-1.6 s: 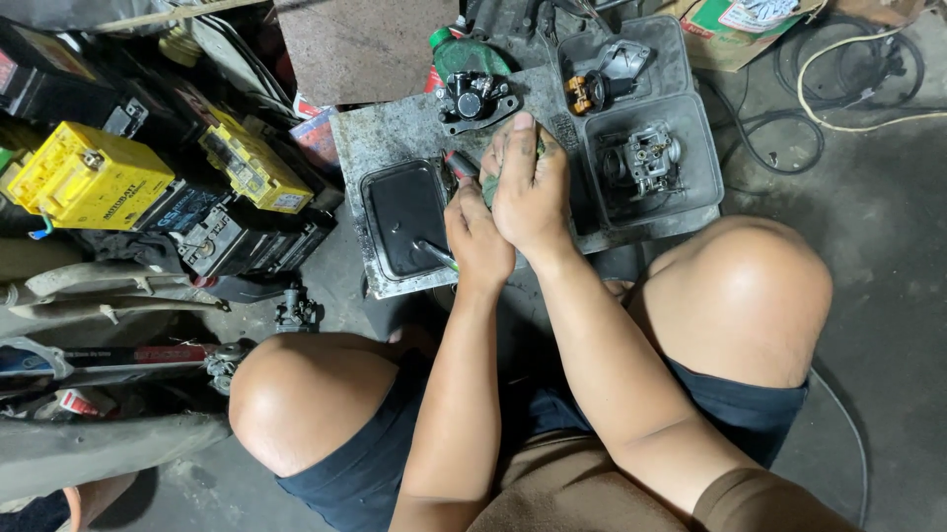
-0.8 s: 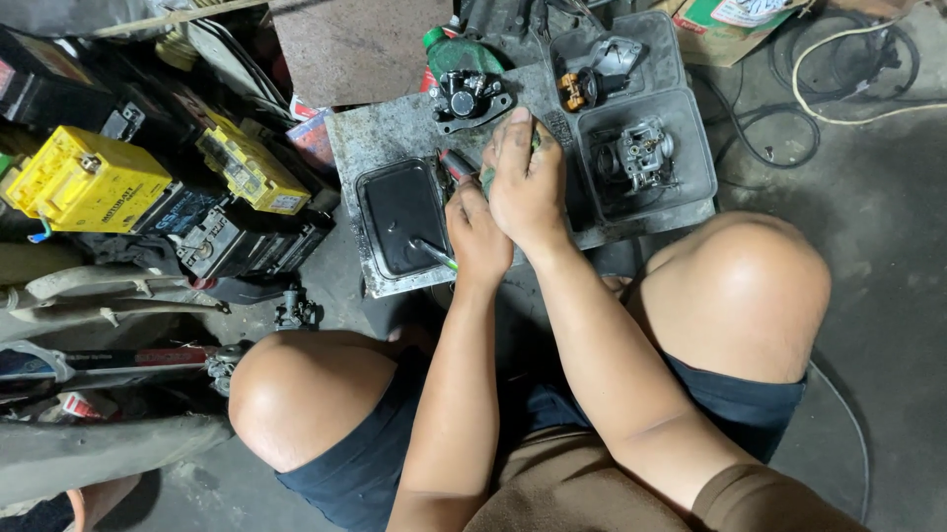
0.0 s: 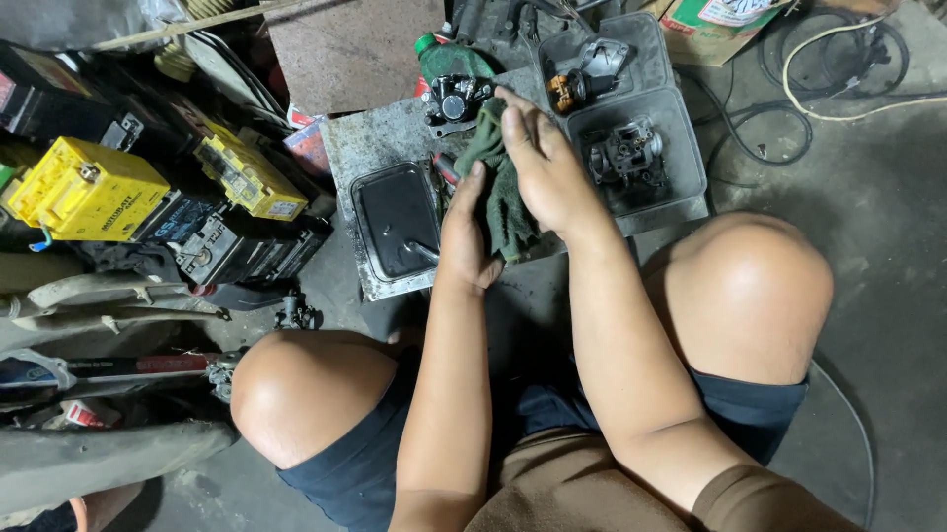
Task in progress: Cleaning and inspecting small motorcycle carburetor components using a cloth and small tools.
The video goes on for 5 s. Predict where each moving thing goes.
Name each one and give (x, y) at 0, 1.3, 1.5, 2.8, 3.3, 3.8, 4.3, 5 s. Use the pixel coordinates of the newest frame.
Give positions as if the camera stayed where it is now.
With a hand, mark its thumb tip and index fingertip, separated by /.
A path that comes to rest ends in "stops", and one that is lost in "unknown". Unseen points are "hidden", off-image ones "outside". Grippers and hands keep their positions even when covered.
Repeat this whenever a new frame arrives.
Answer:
green cleaning cloth: (497, 180) (468, 169) (466, 170) (460, 169) (475, 161) (495, 163) stops
long metal coil spring: hidden (499, 142) (512, 140) hidden (573, 124) stops
small green-handled brush: (426, 253) (426, 253) (426, 253) (426, 253) hidden hidden hidden (401, 295)
left hand: (475, 170)/(501, 154) (441, 169)/(456, 149) (436, 170)/(453, 150) (431, 171)/(439, 151) (440, 167)/(456, 161) (430, 230)/(407, 214) (400, 238)/(403, 211) (425, 245)/(430, 244)
right hand: (508, 115)/(495, 93) (537, 105)/(543, 96) (582, 80)/(583, 71) (576, 104)/(586, 76) (496, 158)/(495, 127) (506, 172)/(521, 148) (490, 173)/(511, 146) (483, 178)/(503, 152)

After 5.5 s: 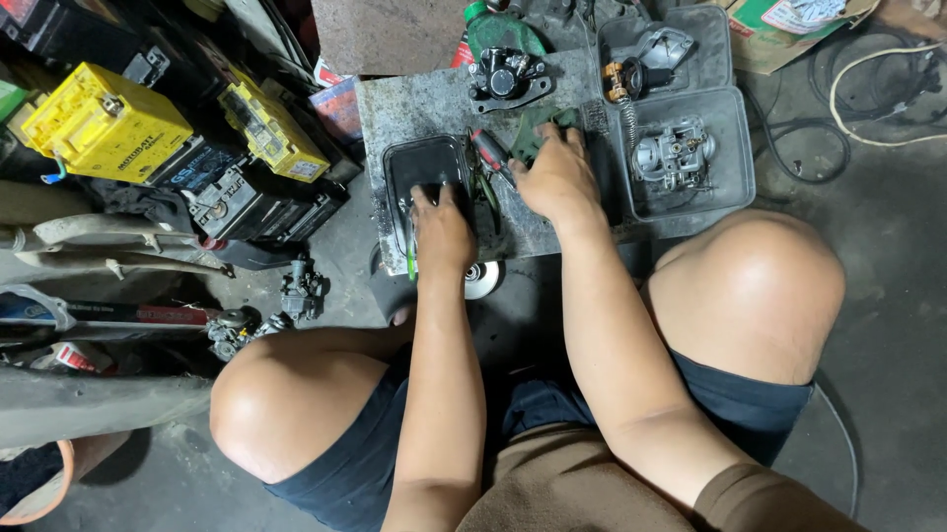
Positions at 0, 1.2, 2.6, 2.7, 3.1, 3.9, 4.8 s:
round black carburetor cap: hidden (431, 175) (406, 165) (406, 176) (413, 191) (407, 176) (412, 167)
left hand: (455, 228)/(447, 190) (453, 181)/(416, 158) (379, 170)/(380, 151) (359, 161)/(383, 150) (391, 182)/(393, 147) (374, 169)/(402, 145) (363, 162)/(419, 144)
right hand: (518, 163)/(542, 138) (524, 162)/(553, 133) (553, 152)/(565, 145) (553, 138)/(562, 138) (545, 120)/(564, 107) (565, 90)/(578, 65) (519, 126)/(554, 91)

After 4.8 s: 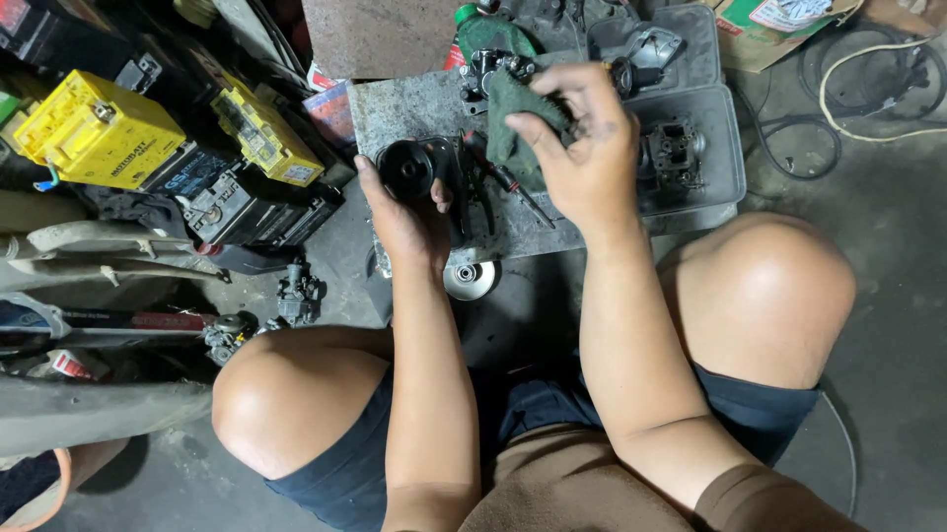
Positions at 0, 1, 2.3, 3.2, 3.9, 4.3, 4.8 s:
green cleaning cloth: (518, 126) (466, 179) (446, 207) (437, 198) (418, 205) (428, 214) (424, 203)
round black carburetor cap: (405, 168) (423, 164) (395, 193) (391, 189) (375, 200) (387, 203) (390, 189)
left hand: (357, 164)/(412, 146) (405, 170)/(412, 122) (341, 191)/(391, 164) (359, 189)/(372, 164) (314, 190)/(355, 177) (330, 190)/(364, 189) (352, 171)/(379, 168)
right hand: (510, 125)/(542, 89) (449, 178)/(433, 156) (418, 213)/(420, 199) (405, 211)/(409, 203) (405, 215)/(392, 201) (418, 219)/(402, 218) (403, 207)/(387, 190)

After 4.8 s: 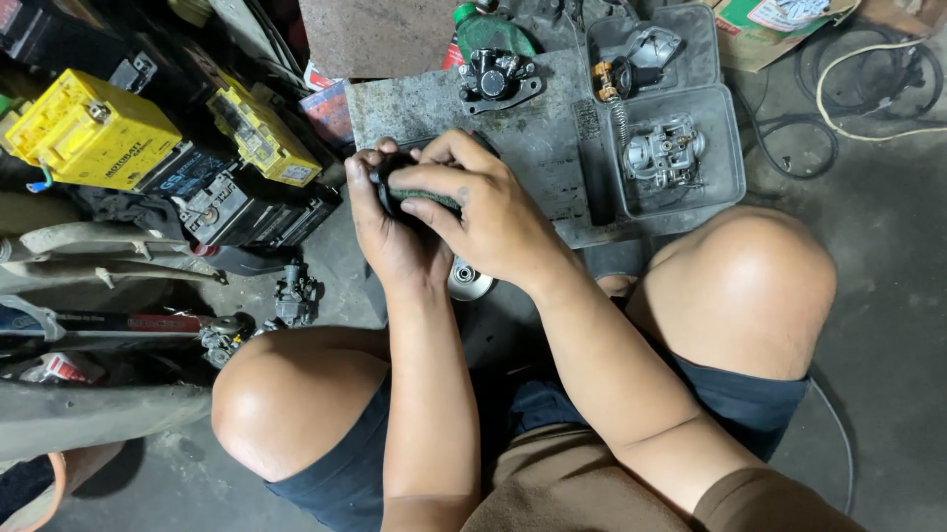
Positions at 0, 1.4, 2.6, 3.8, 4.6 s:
green cleaning cloth: (429, 199) (459, 208) (451, 182) (483, 156) (474, 162)
round black carburetor cap: (394, 185) (417, 205) (405, 143) (444, 151) (429, 146)
left hand: (355, 166)/(383, 163) (361, 176)/(416, 165) (387, 163)/(377, 123) (453, 175)/(436, 127) (427, 169)/(413, 113)
right hand: (408, 204)/(392, 186) (446, 191)/(436, 181) (441, 178)/(425, 165) (463, 182)/(455, 136) (478, 169)/(466, 140)

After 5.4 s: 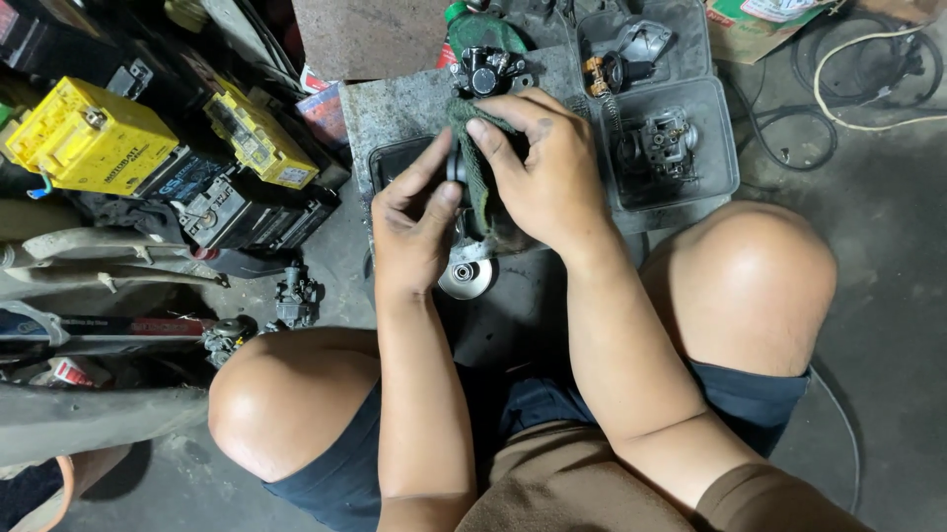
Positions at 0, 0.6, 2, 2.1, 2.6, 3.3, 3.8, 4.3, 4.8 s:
green cleaning cloth: (479, 160) (465, 152) (488, 160) (495, 162) (519, 141) (470, 123) (458, 141) (487, 136) (436, 167)
round black carburetor cap: (456, 163) (420, 154) (446, 131) (457, 136) (467, 174) (440, 145) (426, 163) (415, 144) (426, 123)
left hand: (459, 189)/(444, 139) (402, 176)/(392, 105) (456, 159)/(411, 90) (472, 168)/(416, 92) (427, 167)/(445, 108) (445, 167)/(423, 108) (398, 163)/(408, 102) (389, 160)/(377, 102) (462, 167)/(408, 106)
right hand: (476, 127)/(478, 108) (460, 199)/(462, 107) (474, 176)/(474, 144) (481, 171)/(482, 140) (489, 139)/(512, 103) (456, 161)/(482, 99) (458, 173)/(484, 103) (524, 136)/(479, 100) (449, 181)/(436, 117)

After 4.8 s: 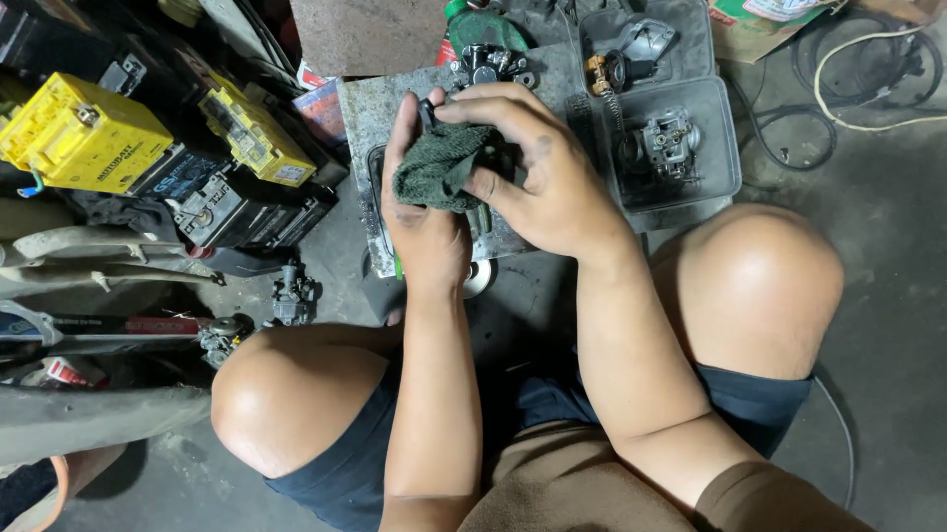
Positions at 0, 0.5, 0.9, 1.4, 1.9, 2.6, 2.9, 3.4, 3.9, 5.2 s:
green cleaning cloth: (441, 166) (482, 150) (496, 152) (511, 130) (500, 129) (489, 155) (491, 151) (491, 163) (502, 160) (498, 179)
round black carburetor cap: (431, 121) (454, 158) (470, 184) (514, 152) (510, 153) (477, 198) (476, 192) (448, 135) (444, 143) (438, 140)
left hand: (467, 166)/(412, 104) (498, 185)/(451, 112) (524, 186)/(464, 110) (460, 153)/(490, 151) (474, 151)/(435, 107) (525, 208)/(476, 129) (522, 200)/(473, 128) (500, 170)/(440, 109) (496, 192)/(434, 117) (445, 205)/(369, 93)
right hand: (454, 180)/(442, 115) (501, 123)/(488, 108) (514, 128)/(488, 117) (554, 90)/(508, 76) (546, 90)/(508, 71) (496, 134)/(464, 116) (507, 128)/(463, 107) (488, 158)/(475, 134) (489, 169)/(483, 121) (489, 172)/(503, 97)

